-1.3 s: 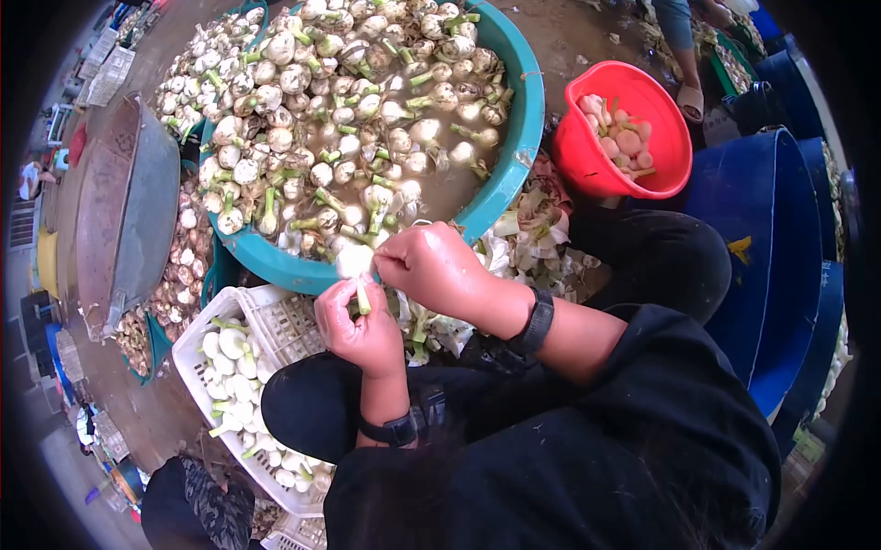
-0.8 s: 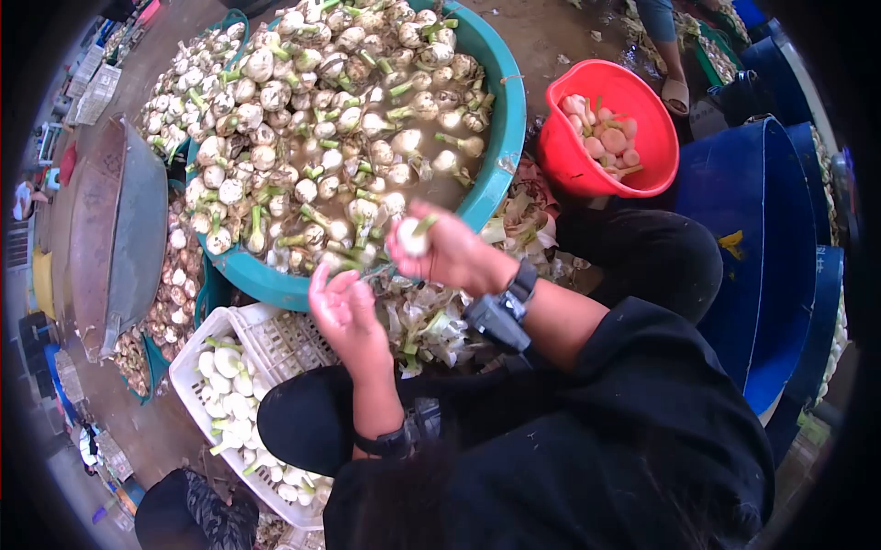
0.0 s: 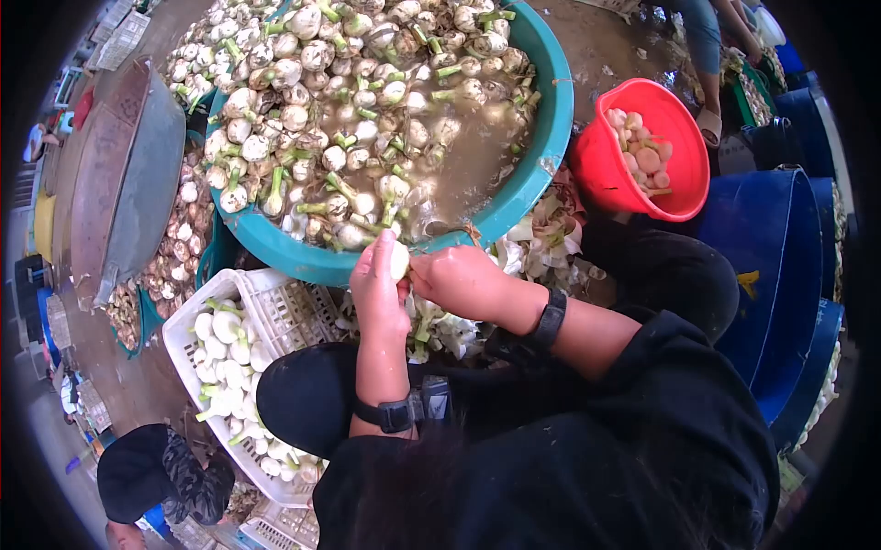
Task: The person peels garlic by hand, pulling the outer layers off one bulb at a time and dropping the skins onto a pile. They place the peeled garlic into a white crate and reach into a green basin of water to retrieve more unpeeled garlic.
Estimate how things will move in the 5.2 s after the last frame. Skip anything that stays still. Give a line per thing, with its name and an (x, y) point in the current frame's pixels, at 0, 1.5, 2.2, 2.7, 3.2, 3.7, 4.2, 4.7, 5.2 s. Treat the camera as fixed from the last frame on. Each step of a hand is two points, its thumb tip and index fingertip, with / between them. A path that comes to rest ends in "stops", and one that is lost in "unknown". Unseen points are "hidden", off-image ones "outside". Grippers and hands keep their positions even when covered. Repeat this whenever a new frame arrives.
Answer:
garlic bulb with green stem: (395, 260) (462, 304) (435, 248) (397, 256) (383, 272) hidden hidden hidden hidden
garlic bulb with green stem: hidden hidden hidden hidden hidden hidden (404, 250) (421, 260) (373, 250)
left hand: (374, 227)/(392, 230) (327, 272)/(401, 230) (417, 252)/(415, 236) (383, 261)/(379, 260) (345, 257)/(371, 261) (382, 236)/(391, 229) (386, 231)/(403, 238) (429, 271)/(415, 242) (345, 255)/(358, 249)
right hand: (413, 278)/(422, 280) (474, 232)/(456, 252) (470, 229)/(458, 245) (455, 273)/(467, 269) (464, 245)/(468, 257) (490, 142)/(490, 144) (410, 271)/(421, 273) (429, 252)/(436, 258) (494, 247)/(477, 250)

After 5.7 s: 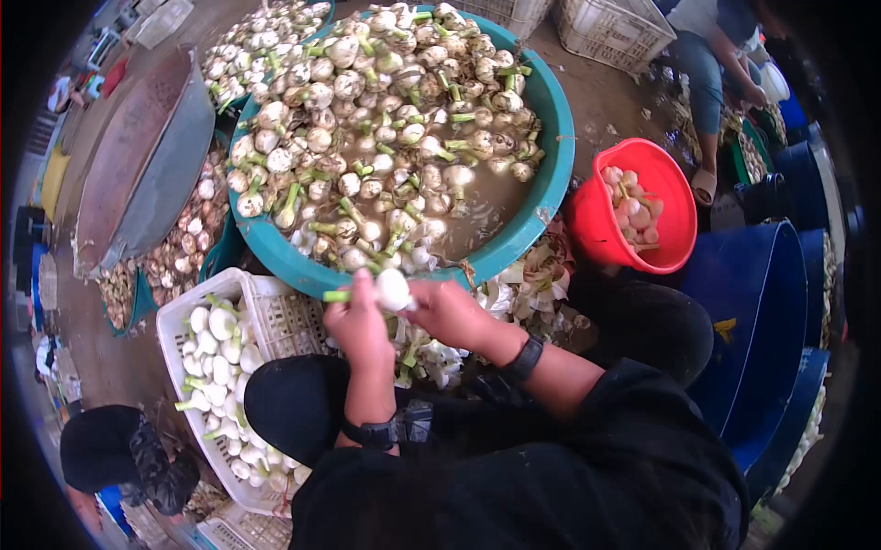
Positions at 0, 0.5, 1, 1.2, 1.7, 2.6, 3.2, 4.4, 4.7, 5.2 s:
garlic bulb with green stem: (391, 289) (644, 222) hidden hidden hidden hidden hidden hidden hidden hidden
garlic bulb with green stem: (458, 176) (458, 176) (395, 254) (398, 276) (423, 299) hidden hidden hidden hidden hidden
garlic bulb with green stem: hidden hidden hidden hidden hidden hidden (397, 297) (380, 279) (382, 296) (271, 326)
left hand: (350, 270)/(359, 277) (373, 260)/(377, 249) (362, 243)/(381, 245) (383, 251)/(392, 256) (434, 305)/(427, 264) (178, 382)/(170, 387) (392, 259)/(398, 270) (361, 278)/(358, 274) (353, 278)/(357, 282) (233, 309)/(265, 302)
right hand: (407, 337)/(405, 281) (536, 152)/(495, 156) (417, 250)/(421, 259) (421, 291)/(427, 290) (436, 264)/(439, 278) (441, 204)/(446, 200) (433, 304)/(436, 300) (455, 290)/(450, 269) (429, 316)/(431, 306) (331, 331)/(334, 329)

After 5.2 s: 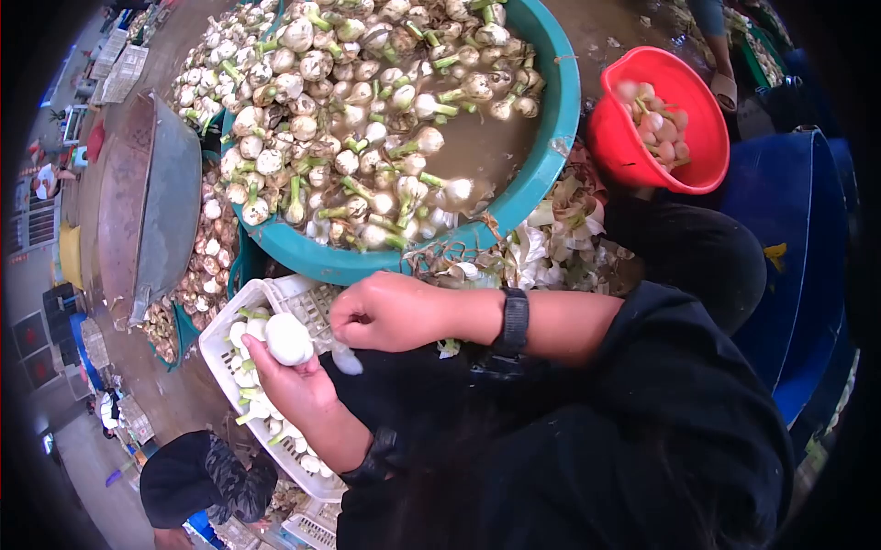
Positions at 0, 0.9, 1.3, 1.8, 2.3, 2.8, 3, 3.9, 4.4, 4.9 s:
garlic bulb with green stem: hidden (390, 264) (418, 264) (405, 257) (404, 264) (377, 271) (444, 205) hidden hidden hidden
garlic bulb with green stem: hidden hidden hidden hidden hidden hidden hidden (407, 267) (434, 270) (402, 252)
left hand: (247, 333)/(276, 316) (367, 245)/(382, 236) (389, 250)/(410, 235) (391, 263)/(388, 244) (358, 264)/(364, 253) (346, 267)/(371, 273) (329, 271)/(365, 255) (401, 242)/(405, 238) (448, 272)/(420, 227) (382, 258)/(375, 248)
right hand: (348, 330)/(351, 326) (421, 261)/(422, 253) (438, 245)/(440, 258) (437, 253)/(430, 258) (417, 242)/(417, 238) (453, 277)/(456, 260) (463, 163)/(421, 205) (445, 266)/(454, 260) (447, 244)/(449, 244) (475, 299)/(466, 289)

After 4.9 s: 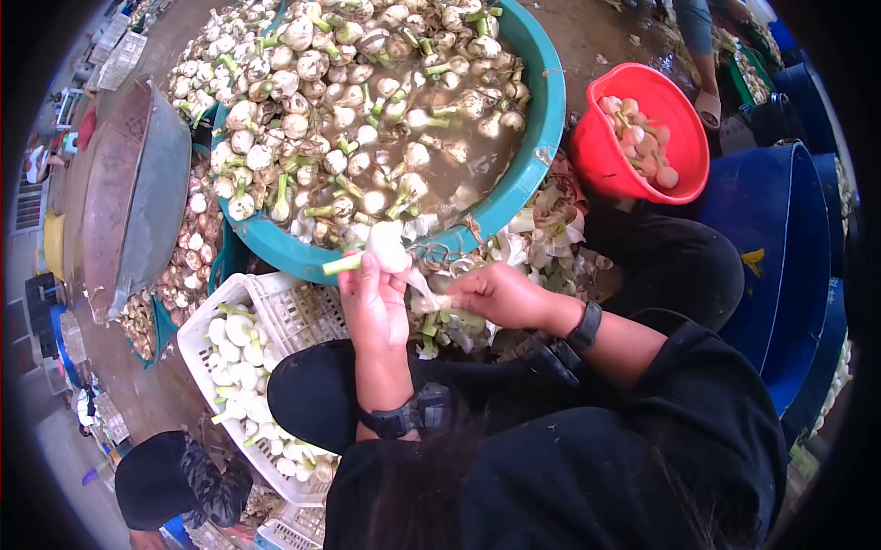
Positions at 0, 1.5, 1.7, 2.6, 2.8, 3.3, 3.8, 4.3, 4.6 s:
garlic bulb with green stem: hidden (362, 245) (383, 257) (434, 259) (373, 240) (349, 279) hidden hidden hidden
garlic bulb with green stem: hidden hidden hidden (496, 146) (496, 146) (496, 146) (466, 167) (384, 272) (397, 270)
left hand: (369, 252)/(362, 243) (349, 229)/(362, 227) (367, 234)/(375, 231) (427, 267)/(421, 234) (348, 246)/(357, 238) (305, 263)/(327, 263) (240, 314)/(227, 305) (369, 240)/(383, 248) (389, 244)/(405, 247)
right hand: (457, 297)/(449, 288) (392, 244)/(390, 235) (420, 260)/(426, 260) (431, 227)/(426, 239) (462, 243)/(442, 245) (406, 290)/(403, 255) (449, 149)/(458, 140) (424, 270)/(424, 263) (431, 278)/(443, 274)

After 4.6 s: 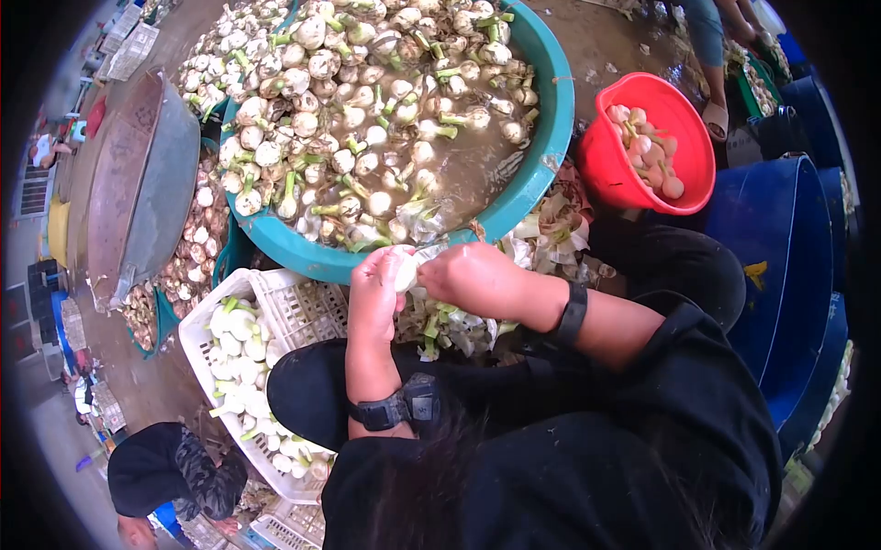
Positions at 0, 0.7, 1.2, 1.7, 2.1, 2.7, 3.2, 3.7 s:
garlic bulb with green stem: (402, 271) (425, 253) (431, 273) (411, 263) (372, 272) hidden hidden hidden
garlic bulb with green stem: (513, 132) (513, 132) (513, 132) (513, 132) (513, 132) (461, 187) (408, 246) (430, 249)
left hand: (395, 245)/(411, 248) (418, 269)/(410, 239) (411, 263)/(407, 250) (384, 251)/(379, 256) (330, 248)/(358, 258) (398, 222)/(396, 222) (392, 226)/(409, 234) (436, 262)/(428, 225)
right hand: (435, 280)/(447, 277) (436, 229)/(426, 242) (432, 253)/(431, 253) (428, 256)/(428, 237) (468, 295)/(468, 279) (502, 145)/(511, 142) (433, 262)/(440, 263) (440, 226)/(440, 237)

